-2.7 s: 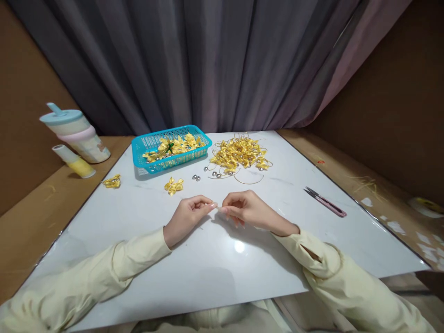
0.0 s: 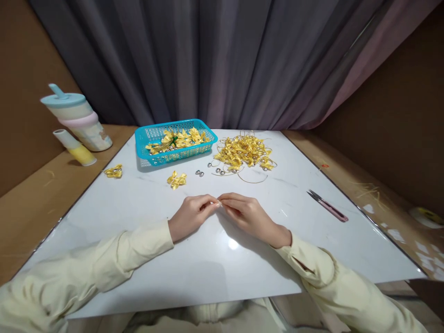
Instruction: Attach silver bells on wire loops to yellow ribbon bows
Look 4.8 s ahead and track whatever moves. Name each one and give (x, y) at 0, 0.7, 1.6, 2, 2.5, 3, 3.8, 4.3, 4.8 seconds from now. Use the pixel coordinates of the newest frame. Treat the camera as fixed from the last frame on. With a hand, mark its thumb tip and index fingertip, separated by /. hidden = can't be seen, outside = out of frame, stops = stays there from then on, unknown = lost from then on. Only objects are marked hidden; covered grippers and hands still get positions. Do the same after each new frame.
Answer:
right hand: (225, 206)/(215, 207) (226, 207)/(217, 208) (227, 206)/(218, 209) (226, 205)/(219, 206) (226, 203)/(221, 205) (226, 201)/(221, 204) (227, 203)/(222, 202) (228, 205)/(226, 206) (225, 204)/(221, 201)

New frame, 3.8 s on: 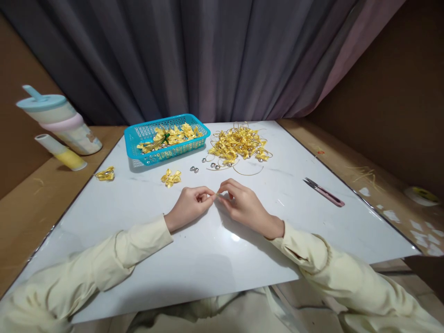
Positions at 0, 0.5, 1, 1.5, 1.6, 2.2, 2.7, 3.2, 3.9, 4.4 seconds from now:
left hand: (215, 197)/(215, 200) (214, 197)/(216, 200) (215, 196)/(216, 199) (215, 198)/(215, 200) (215, 197)/(215, 200) (216, 196)/(216, 198) (216, 197)/(217, 199) (215, 198)/(217, 200) (213, 193)/(216, 191) (211, 191)/(213, 190)
right hand: (222, 198)/(218, 196) (223, 199)/(221, 200) (221, 198)/(217, 195) (220, 198)/(219, 199) (220, 197)/(220, 199) (223, 196)/(219, 196) (223, 196)/(220, 198) (218, 202)/(219, 198) (217, 198)/(221, 206) (222, 198)/(217, 203)

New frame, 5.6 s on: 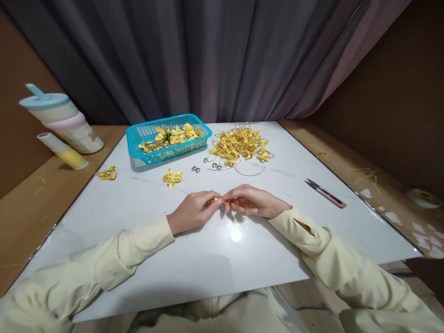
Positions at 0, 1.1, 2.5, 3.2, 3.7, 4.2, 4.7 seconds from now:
thin gold wire: (223, 201) (222, 203) (219, 203) (222, 206) (223, 209) stops
left hand: (220, 202)/(223, 203) (217, 204)/(219, 208) (216, 201)/(217, 206) (217, 207)/(219, 212) stops
right hand: (224, 197)/(226, 207) (227, 200)/(223, 209) (226, 196)/(220, 204) (230, 208)/(223, 214) (233, 207)/(226, 214) (236, 208)/(230, 215) (237, 204)/(230, 213)

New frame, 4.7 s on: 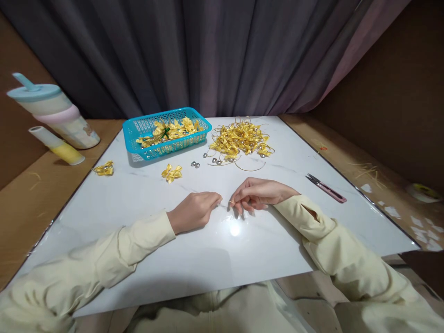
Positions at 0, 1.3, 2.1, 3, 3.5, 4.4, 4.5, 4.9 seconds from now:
thin gold wire: (225, 205) (232, 196) (211, 189) (216, 198) (216, 199) (209, 211) stops
yellow ribbon bow: (173, 172) (173, 172) (173, 172) (174, 171) (176, 170) (193, 189) (193, 190) (196, 194)
left hand: (218, 202)/(220, 205) (238, 215)/(227, 217) (218, 215)/(214, 219) (173, 167)/(174, 168) (178, 169)/(177, 171) (192, 183)/(194, 186) (190, 183)/(194, 186) (191, 194)/(194, 199)
right hand: (238, 200)/(231, 208) (219, 181)/(222, 202) (204, 179)/(202, 184) (209, 174)/(203, 181) (207, 176)/(205, 187) (198, 190)/(191, 195) (199, 189)/(192, 196) (197, 193)/(196, 203)

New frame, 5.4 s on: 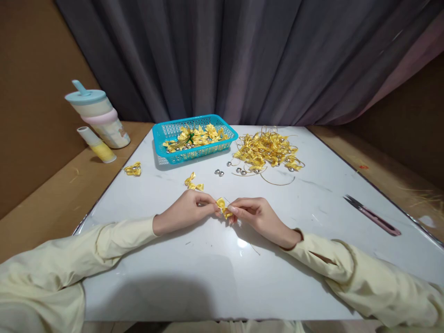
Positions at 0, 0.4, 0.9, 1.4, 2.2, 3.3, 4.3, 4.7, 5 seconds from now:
thin gold wire: (242, 231) (242, 229) (242, 227) (242, 229) (232, 215) (236, 236) (243, 240) stops
yellow ribbon bow: (224, 208) (226, 207) (227, 206) (224, 213) (222, 217) (218, 196) (222, 202) stops
left hand: (219, 207)/(222, 216) (221, 205)/(226, 216) (221, 208)/(224, 220) (231, 216)/(230, 227) (211, 223)/(217, 224) (221, 195)/(218, 203) (224, 203)/(219, 207) stops
right hand: (229, 208)/(227, 219) (233, 204)/(231, 216) (235, 201)/(234, 208) (232, 205)/(230, 215) (246, 222)/(233, 222) (229, 206)/(230, 226) (226, 214)/(240, 233) stops

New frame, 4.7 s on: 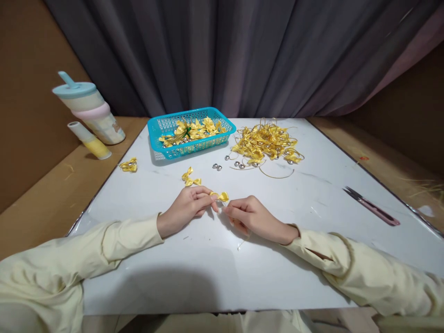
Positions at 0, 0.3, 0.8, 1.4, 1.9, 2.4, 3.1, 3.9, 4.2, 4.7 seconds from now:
thin gold wire: (241, 233) (241, 233) (242, 234) (242, 234) (241, 235) (241, 235) (241, 236) (241, 237) (241, 240) (241, 242)
left hand: (222, 197)/(216, 201) (221, 197)/(216, 203) (222, 199)/(215, 210) (221, 197)/(220, 211) (219, 196)/(215, 206) (220, 198)/(213, 210) stops
right hand: (224, 208)/(237, 226) (222, 208)/(237, 227) (222, 210)/(238, 228) (222, 204)/(230, 221) (223, 203)/(229, 217) (226, 204)/(232, 218) (225, 205)/(232, 219) (224, 204)/(231, 219) (224, 207)/(230, 225) (224, 208)/(228, 225)

